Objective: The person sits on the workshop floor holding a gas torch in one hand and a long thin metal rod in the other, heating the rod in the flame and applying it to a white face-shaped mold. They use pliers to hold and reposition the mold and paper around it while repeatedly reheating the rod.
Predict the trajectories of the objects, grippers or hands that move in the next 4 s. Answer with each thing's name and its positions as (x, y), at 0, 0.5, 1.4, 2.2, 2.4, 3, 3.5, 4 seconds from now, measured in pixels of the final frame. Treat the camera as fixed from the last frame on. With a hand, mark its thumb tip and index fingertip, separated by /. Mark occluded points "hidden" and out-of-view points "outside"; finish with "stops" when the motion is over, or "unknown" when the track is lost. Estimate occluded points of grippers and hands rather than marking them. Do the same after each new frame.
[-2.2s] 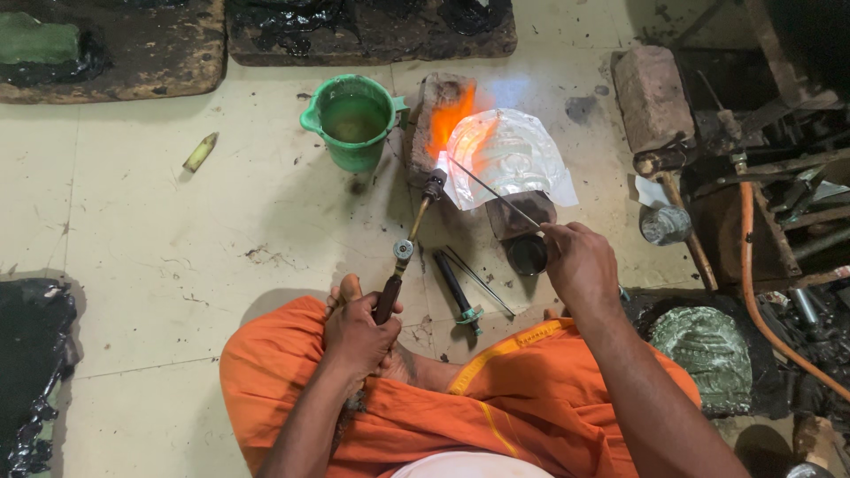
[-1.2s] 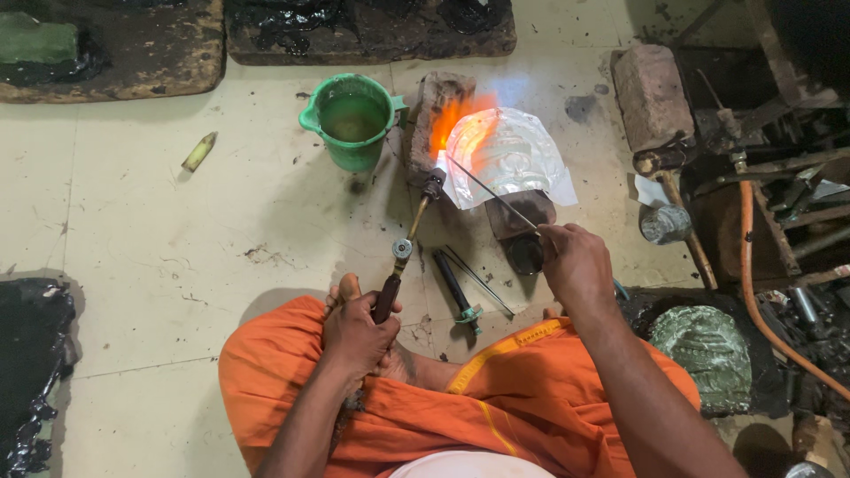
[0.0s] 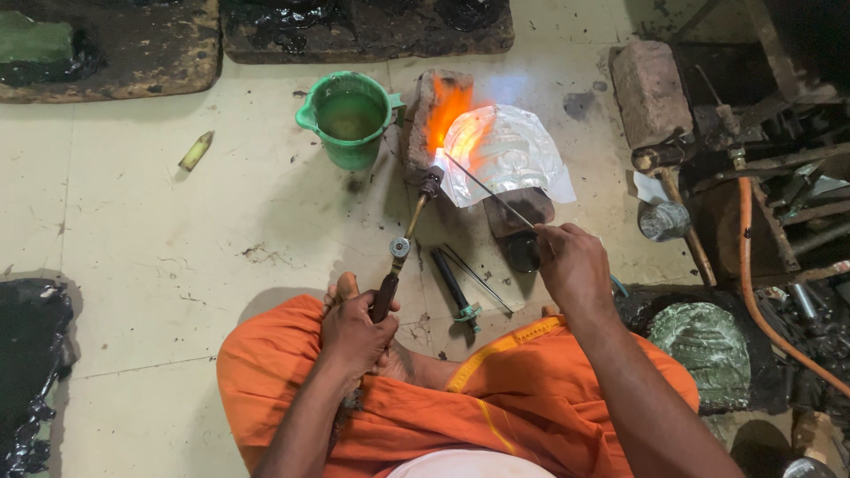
brass gas torch with dark handle: (400, 246) (399, 247) (397, 247) (399, 248) (401, 248) (409, 258) (404, 254) (363, 259)
left hand: (397, 317)/(396, 312) (395, 320)/(397, 312) (393, 321)/(396, 311) (395, 319)/(397, 313) (395, 320)/(397, 314) (394, 329)/(398, 320) (394, 326)/(398, 318) (376, 329)/(376, 320)

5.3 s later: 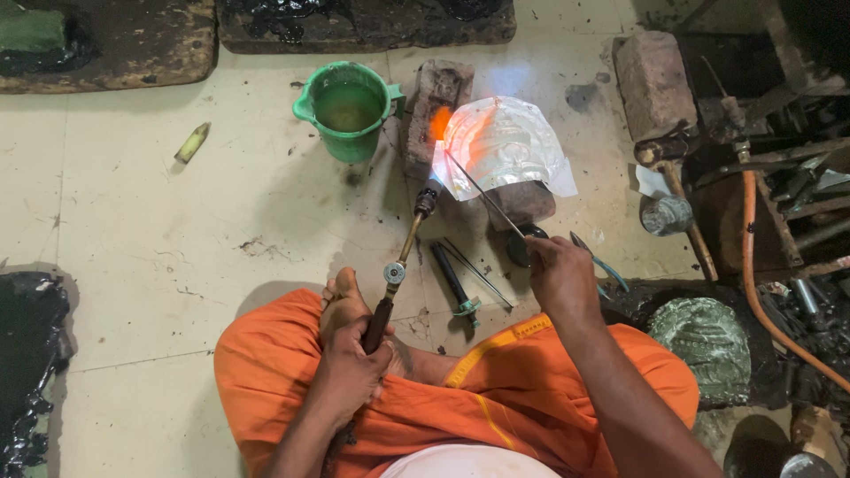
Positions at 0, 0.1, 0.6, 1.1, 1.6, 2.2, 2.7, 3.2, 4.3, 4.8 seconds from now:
brass gas torch with dark handle: (394, 272) (394, 272) (393, 272) (394, 269) (395, 269) (397, 269) (384, 268) (358, 266) (396, 291) (402, 295)
long thin metal rod with looped end: (497, 208) (494, 208) (482, 213) (478, 214) (481, 213) (481, 210) (514, 272) (465, 282) stops
metal tweezers: (477, 272) (477, 272) (477, 272) (477, 272) (477, 272) (477, 272) (477, 272) (477, 272) (470, 266) (565, 266)
left hand: (390, 343)/(392, 336) (390, 343)/(392, 336) (387, 343)/(389, 335) (390, 342)/(392, 332) (390, 340)/(392, 331) (392, 340)/(394, 332) (387, 336)/(385, 324) (370, 345)/(369, 331) (393, 356)/(396, 343) (398, 359)/(401, 345)
right hand: (536, 254)/(527, 237) (532, 257)/(523, 241) (511, 268)/(504, 252) (507, 271)/(499, 252) (515, 271)/(505, 245) (512, 262)/(502, 238) (529, 309)/(516, 284) (480, 332)/(477, 305) (475, 276)/(480, 269) (585, 289)/(588, 281)

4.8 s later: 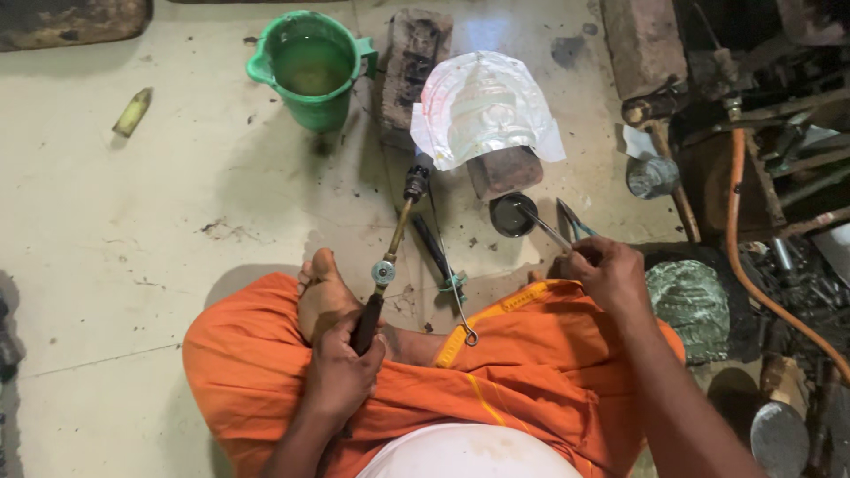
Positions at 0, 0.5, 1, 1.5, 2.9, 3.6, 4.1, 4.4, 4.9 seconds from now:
brass gas torch with dark handle: (382, 272) (383, 270) (382, 271) (381, 271) (366, 273) (365, 272) stops
metal tweezers: (550, 232) (535, 231) (549, 228) (536, 226) (452, 130) stops
right hand: (571, 256)/(573, 248) (542, 233)/(538, 233) (561, 239)/(558, 230) (547, 233)/(543, 223) (473, 141)/(469, 143) (467, 141)/(462, 148) (464, 141)/(456, 144) stops

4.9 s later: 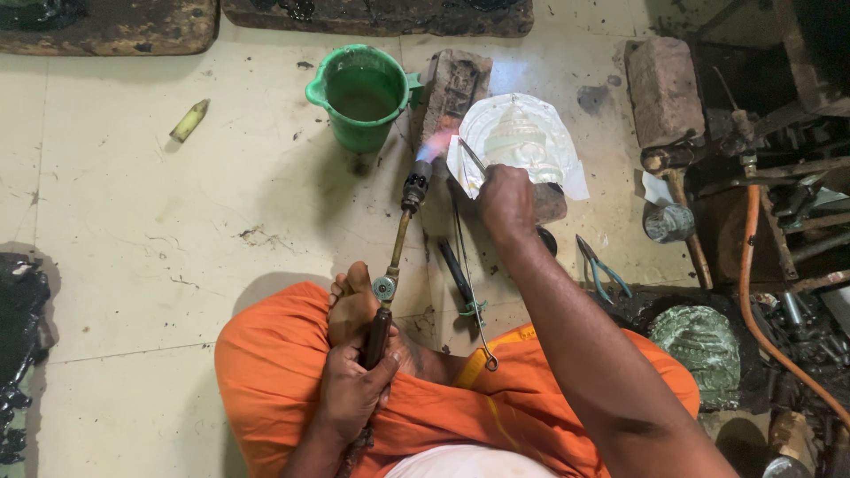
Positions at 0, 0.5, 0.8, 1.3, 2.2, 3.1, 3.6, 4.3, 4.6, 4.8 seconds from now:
metal tweezers: (481, 165) (478, 163) (478, 163) (480, 166) (484, 173) (481, 178) (553, 265) (557, 253) (493, 184) (483, 178)
right hand: (489, 174)/(482, 176) (489, 176)/(482, 178) (490, 175)/(483, 177) (490, 176)/(483, 179) (494, 187)/(489, 190) (492, 191)/(485, 194) (567, 282)/(566, 272) (572, 269)/(564, 261) (506, 197)/(503, 191) (496, 193)/(490, 186)

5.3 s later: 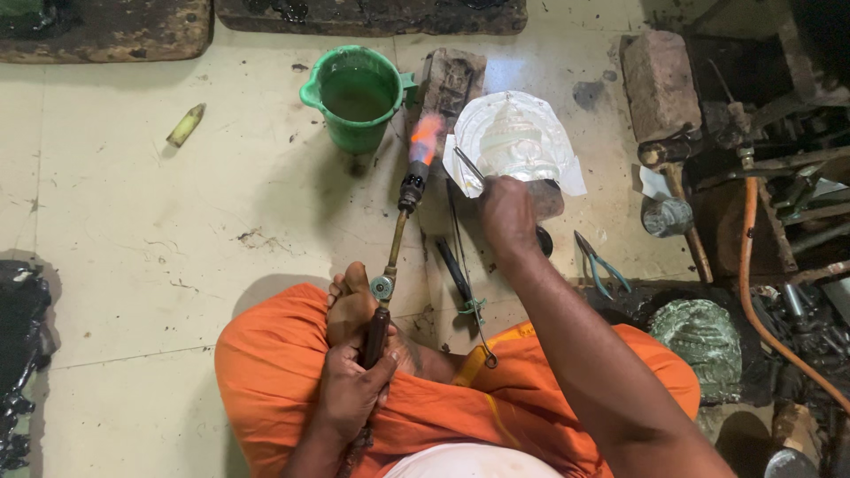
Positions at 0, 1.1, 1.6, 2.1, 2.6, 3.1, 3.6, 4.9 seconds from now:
brass gas torch with dark handle: (384, 287) (382, 284) (384, 285) (416, 260) (417, 256) (420, 256) (420, 257) (417, 250)
long thin metal rod with looped end: (467, 276) (467, 276) (467, 276) (467, 276) (467, 276) (467, 276) (467, 276) (490, 263)
metal tweezers: (477, 173) (479, 173) (479, 172) (512, 272) (503, 264) stops
left hand: (396, 353)/(397, 336) (397, 352)/(396, 333) (395, 353)/(395, 336) (413, 331)/(411, 318) (411, 311)/(408, 298) (417, 317)/(415, 312) (414, 317)/(415, 308) (409, 320)/(410, 309)
right hand: (488, 186)/(484, 190) (489, 185)/(483, 188) (493, 193)/(492, 194) (511, 304)/(515, 273) (402, 240)/(416, 245) (409, 244)/(423, 241) (407, 243)/(422, 242) (513, 312)/(509, 303)

